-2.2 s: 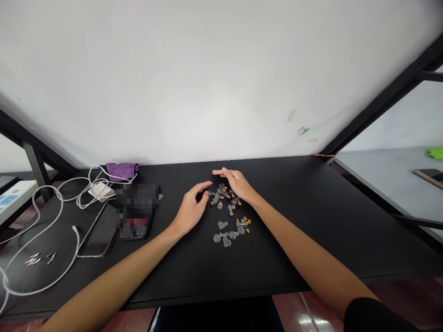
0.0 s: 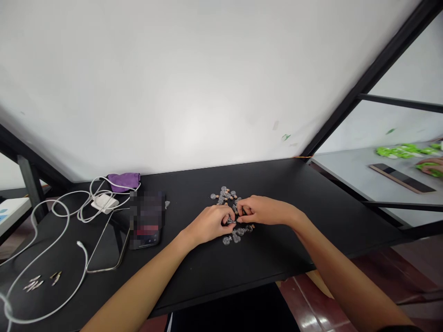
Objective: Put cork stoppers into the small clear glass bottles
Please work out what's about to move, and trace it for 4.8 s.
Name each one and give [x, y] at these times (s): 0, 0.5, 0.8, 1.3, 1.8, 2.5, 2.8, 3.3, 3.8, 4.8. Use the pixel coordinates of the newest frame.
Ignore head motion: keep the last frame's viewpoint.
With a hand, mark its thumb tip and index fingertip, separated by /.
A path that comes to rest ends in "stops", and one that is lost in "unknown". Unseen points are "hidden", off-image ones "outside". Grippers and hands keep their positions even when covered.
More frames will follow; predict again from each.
small clear glass bottle: [230, 221] [229, 213] [221, 202] [220, 197] [220, 196] [220, 198] [220, 200] [222, 200] [216, 196] [216, 196]
small cork stopper: hidden [237, 200] [227, 192] [223, 195] [222, 194] [222, 197] [223, 198] [224, 198] [219, 196] [219, 196]
left hand: [232, 225]/[233, 224] [232, 217]/[232, 215] [227, 204]/[226, 202] [224, 197]/[224, 194] [224, 197]/[225, 193] [227, 200]/[225, 195] [227, 200]/[226, 195] [227, 202]/[227, 198] [231, 217]/[237, 216] [235, 219]/[249, 218]
right hand: [240, 220]/[245, 219] [237, 201]/[239, 203] [230, 190]/[230, 190] [226, 196]/[225, 195] [226, 197]/[226, 195] [228, 197]/[225, 198] [230, 196]/[226, 199] [229, 199]/[228, 200] [236, 192]/[239, 198] [249, 212]/[247, 211]

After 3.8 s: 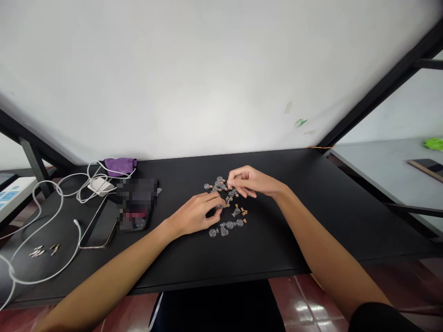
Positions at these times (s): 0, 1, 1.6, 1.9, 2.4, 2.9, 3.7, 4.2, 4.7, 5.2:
small clear glass bottle: [235, 212] hidden [225, 206] [222, 206] [219, 202] [219, 202] [215, 207] [218, 201] stops
small clear glass bottle: [213, 232] [213, 232] [213, 232] [213, 232] [213, 232] [213, 232] [213, 232] [219, 228] [224, 225] [224, 223]
small cork stopper: hidden [237, 204] [232, 204] [231, 203] [226, 202] [226, 203] [222, 207] hidden hidden hidden
small cork stopper: hidden hidden hidden hidden hidden hidden [243, 211] [243, 211] [243, 209] [237, 201]
left hand: [220, 209]/[226, 209] [225, 211]/[240, 212] [226, 207]/[230, 206] [226, 206]/[227, 206] [225, 206]/[225, 205] [224, 206]/[225, 204] [213, 208]/[215, 207] [237, 239]/[229, 229] [234, 232]/[231, 223] [231, 228]/[229, 223]
right hand: [227, 183]/[231, 191] [240, 206]/[240, 204] [234, 207]/[234, 205] [232, 206]/[234, 203] [230, 207]/[229, 203] [228, 204]/[228, 205] [237, 203]/[240, 202] [245, 216]/[242, 209] [244, 216]/[246, 211] [238, 205]/[241, 201]

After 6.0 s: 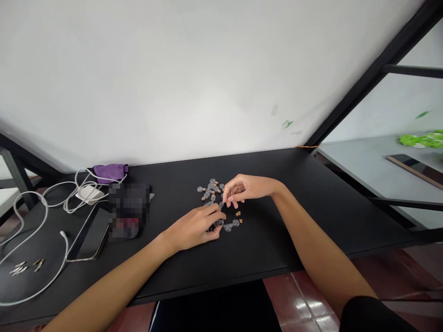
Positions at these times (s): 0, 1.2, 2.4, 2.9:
right hand: [230, 201]/[225, 205] [228, 210]/[224, 209] [222, 204]/[219, 203] [220, 201]/[219, 202]

